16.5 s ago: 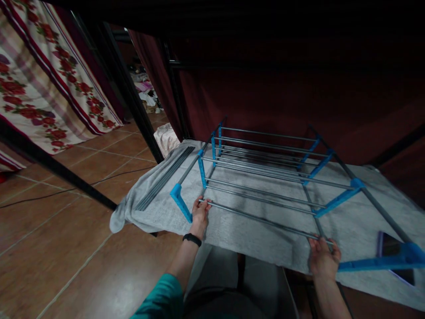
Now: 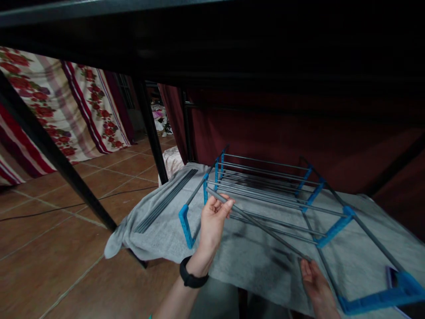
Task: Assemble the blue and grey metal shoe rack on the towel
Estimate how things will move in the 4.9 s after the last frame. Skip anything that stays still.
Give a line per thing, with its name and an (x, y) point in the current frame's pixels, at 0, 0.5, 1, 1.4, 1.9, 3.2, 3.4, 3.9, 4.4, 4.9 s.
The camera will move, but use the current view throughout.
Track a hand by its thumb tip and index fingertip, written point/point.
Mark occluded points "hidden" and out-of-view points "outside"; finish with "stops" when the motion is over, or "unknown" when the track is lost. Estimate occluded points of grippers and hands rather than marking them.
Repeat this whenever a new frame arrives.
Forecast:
grey metal rod: (256, 223) (247, 219) (244, 217) (238, 216) (239, 216) (242, 206) (260, 204) (267, 235) (256, 236) (249, 238)
left hand: (234, 200)/(228, 199) (228, 204)/(223, 201) (231, 206)/(223, 202) (243, 213)/(234, 209) (251, 219)/(242, 214) (252, 217)/(252, 214) (258, 221)/(259, 216) (266, 238)/(267, 235) (254, 239)/(254, 237) (239, 238)/(239, 238)
right hand: (308, 262)/(314, 264) (312, 258)/(318, 261) (319, 254)/(326, 254) (316, 254)/(324, 254) (311, 248)/(319, 250) (274, 270)/(273, 269) (281, 263)/(278, 261) (348, 253)/(338, 244) (333, 248)/(329, 248) (336, 254)/(324, 253)

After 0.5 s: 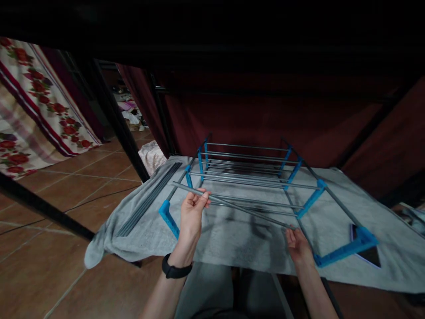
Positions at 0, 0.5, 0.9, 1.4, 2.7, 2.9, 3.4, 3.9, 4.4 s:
grey metal rod: (232, 206) (229, 205) (223, 204) (223, 205) (224, 195) (242, 190) (252, 217) (242, 220) (236, 222)
left hand: (209, 194)/(204, 192) (213, 196)/(205, 193) (225, 201)/(217, 198) (234, 205)/(226, 202) (234, 204)/(235, 200) (240, 207)/(242, 202) (251, 221)/(252, 217) (240, 223)/(241, 221) (227, 224)/(227, 224)
right hand: (292, 230)/(297, 232) (298, 226)/(303, 225) (295, 226)/(302, 225) (290, 223)/(297, 222) (259, 247)/(259, 246) (265, 240)/(263, 239) (319, 222)/(312, 216) (308, 219)/(305, 220) (311, 224)/(302, 225)

